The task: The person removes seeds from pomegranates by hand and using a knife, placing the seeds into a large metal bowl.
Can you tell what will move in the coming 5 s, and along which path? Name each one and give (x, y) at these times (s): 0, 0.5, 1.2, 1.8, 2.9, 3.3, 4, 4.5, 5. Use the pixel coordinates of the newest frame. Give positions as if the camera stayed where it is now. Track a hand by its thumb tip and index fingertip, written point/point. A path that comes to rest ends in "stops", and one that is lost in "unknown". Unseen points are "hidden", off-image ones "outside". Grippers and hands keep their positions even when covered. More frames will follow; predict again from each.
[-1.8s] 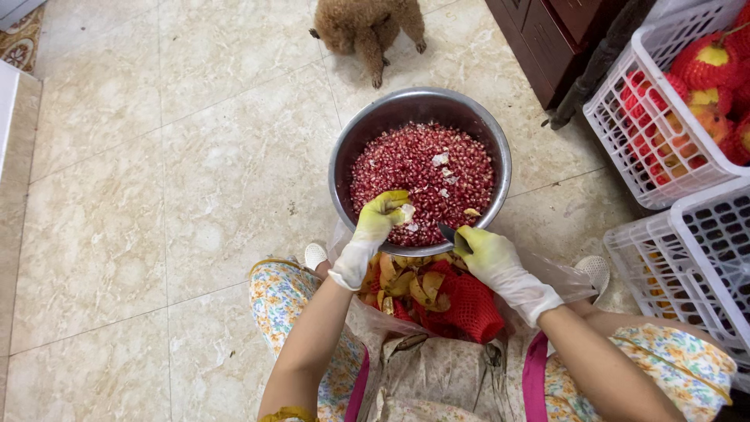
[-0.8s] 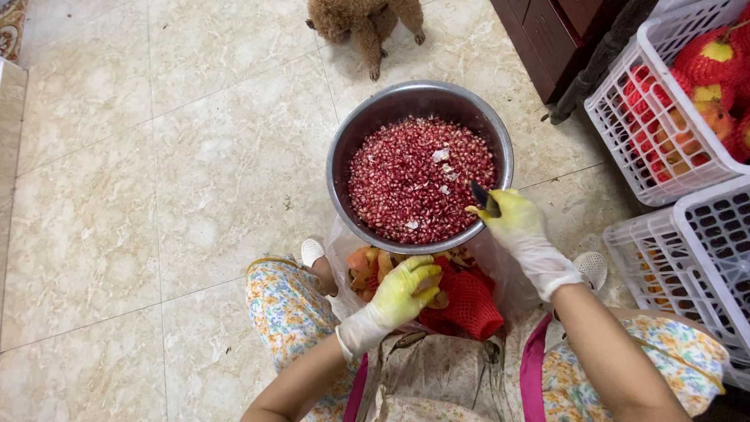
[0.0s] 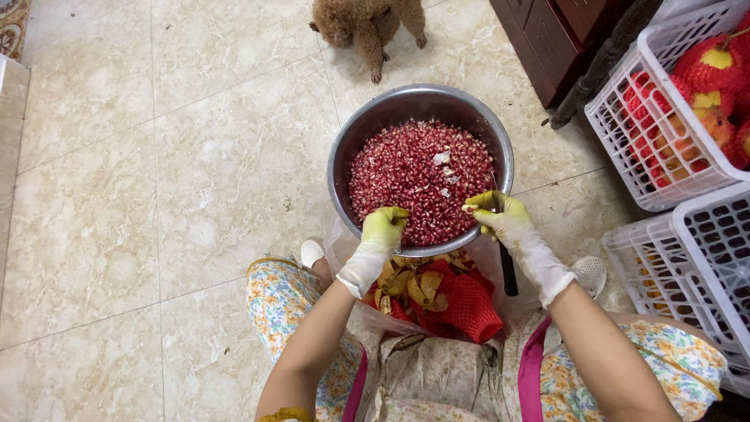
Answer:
black-handled knife: (503, 240) (472, 222) (480, 249) (480, 248) (479, 248) (478, 247) (484, 241) (463, 270) (461, 265)
pale yellow pomegranate pith chunk: (469, 209) (446, 214) (448, 219) (448, 218) (451, 215) (448, 214) (452, 251) hidden hidden
small white membrane flake: (421, 234) (434, 238) (444, 237) (447, 236) (448, 232) (448, 231) hidden hidden hidden
left hand: (403, 221)/(405, 213) (437, 219)/(436, 213) (442, 213)/(445, 212) (440, 219)/(442, 212) (445, 212)/(445, 206) (442, 220)/(443, 205) (402, 197)/(398, 192) (402, 202)/(403, 194) (393, 190)/(396, 185)
right hand: (473, 213)/(471, 206) (448, 219)/(451, 214) (451, 221)/(454, 215) (452, 221)/(455, 218) (457, 217)/(458, 213) (454, 214)/(455, 212) (451, 245)/(455, 243) (451, 283)/(440, 269) (447, 278)/(436, 262)

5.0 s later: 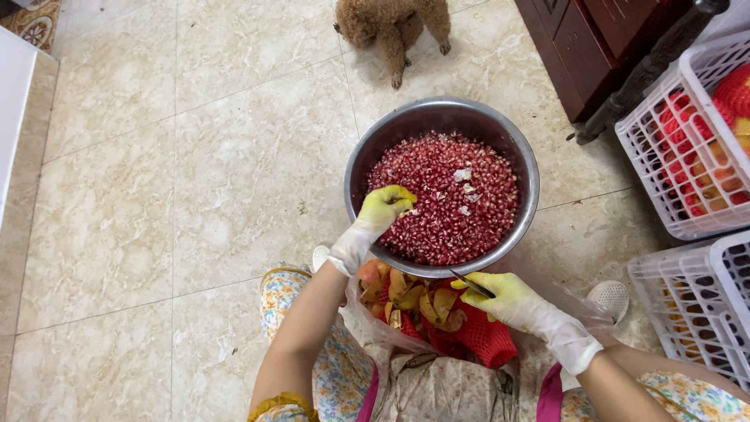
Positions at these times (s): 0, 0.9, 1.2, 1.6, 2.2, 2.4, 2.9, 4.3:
black-handled knife: (479, 288) (486, 281) (492, 280) (496, 274) (504, 261) (499, 233) (506, 257) (493, 222)
small pith bit with seeds: (412, 212) (412, 212) (412, 212) (443, 186) (540, 241) (539, 242) (532, 240) hidden
left hand: (411, 202)/(414, 197) (420, 179)/(430, 174) (411, 179)/(421, 176) (432, 190)/(426, 184) (463, 228)/(466, 219) (463, 226)/(468, 216) (459, 222)/(466, 215) (448, 220)/(449, 209)
right hand: (464, 301)/(453, 282) (468, 294)/(459, 279) (473, 290)/(464, 271) (471, 286)/(462, 273) (475, 230)/(476, 225) (476, 230)/(475, 227) (480, 225)/(479, 221) (484, 227)/(490, 229)

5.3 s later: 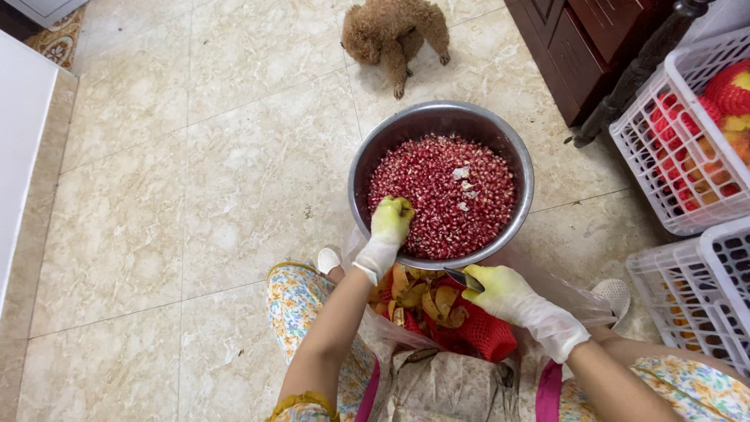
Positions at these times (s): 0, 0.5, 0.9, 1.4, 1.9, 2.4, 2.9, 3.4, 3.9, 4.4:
black-handled knife: (469, 280) (483, 258) (484, 233) (490, 235) (514, 262) (531, 258) stops
left hand: (411, 211)/(405, 204) (428, 214)/(429, 210) (457, 233)/(458, 226) (458, 228)/(460, 224) (458, 297)/(462, 288) (442, 226)/(445, 213) (432, 195)/(438, 184) (450, 176)/(451, 167) (456, 184)/(460, 185) (468, 248)/(473, 242)
right hand: (465, 295)/(470, 282) (463, 272)/(462, 262) (462, 238)/(465, 231) (463, 241)/(467, 231) (501, 219)/(500, 203) (522, 215)/(509, 209) (524, 219)/(508, 214) (521, 222)/(505, 218) (513, 223)/(505, 213) (508, 224)/(501, 215)

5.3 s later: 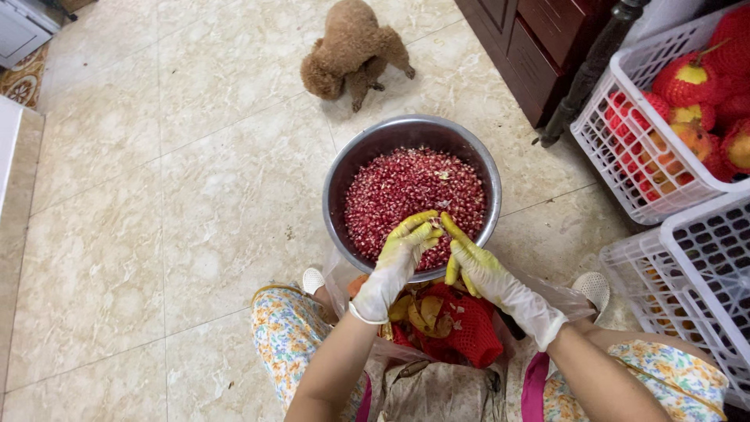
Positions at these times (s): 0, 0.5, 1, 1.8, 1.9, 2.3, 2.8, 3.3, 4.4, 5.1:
black-handled knife: (487, 293) (483, 298) (477, 292) (475, 290) (480, 290) (478, 293) (475, 298) (466, 304) (478, 292) (474, 291)
left hand: (427, 226)/(434, 215) (424, 230)/(429, 222) (427, 230)/(431, 226) (415, 213)/(421, 213) (411, 213)/(415, 208) (418, 226)/(425, 220) (418, 229)/(423, 220) (415, 229)/(417, 220) (429, 235)/(432, 228) (424, 230)/(431, 225)
right hand: (458, 243)/(450, 217) (449, 250)/(437, 227) (455, 244)/(438, 232) (447, 239)/(433, 224) (449, 238)/(438, 217) (437, 259)/(433, 229) (446, 250)/(438, 229) (442, 248)/(432, 232) (452, 250)/(442, 227) (456, 241)/(432, 239)

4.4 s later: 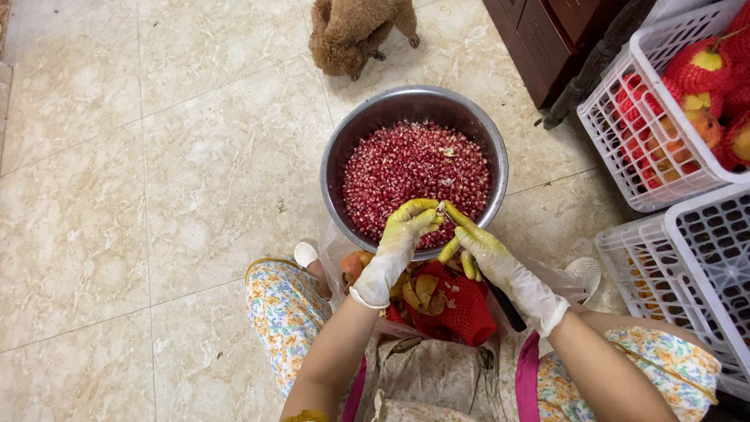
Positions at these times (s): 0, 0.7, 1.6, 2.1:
black-handled knife: (482, 272) (480, 271) (488, 288) hidden
left hand: (433, 213)/(436, 206) (428, 207)/(435, 203) (424, 193)/(427, 180) (426, 173)/(428, 172)
right hand: (458, 229)/(448, 205) (464, 219)/(438, 217) (452, 261)/(436, 240) (447, 278)/(435, 251)

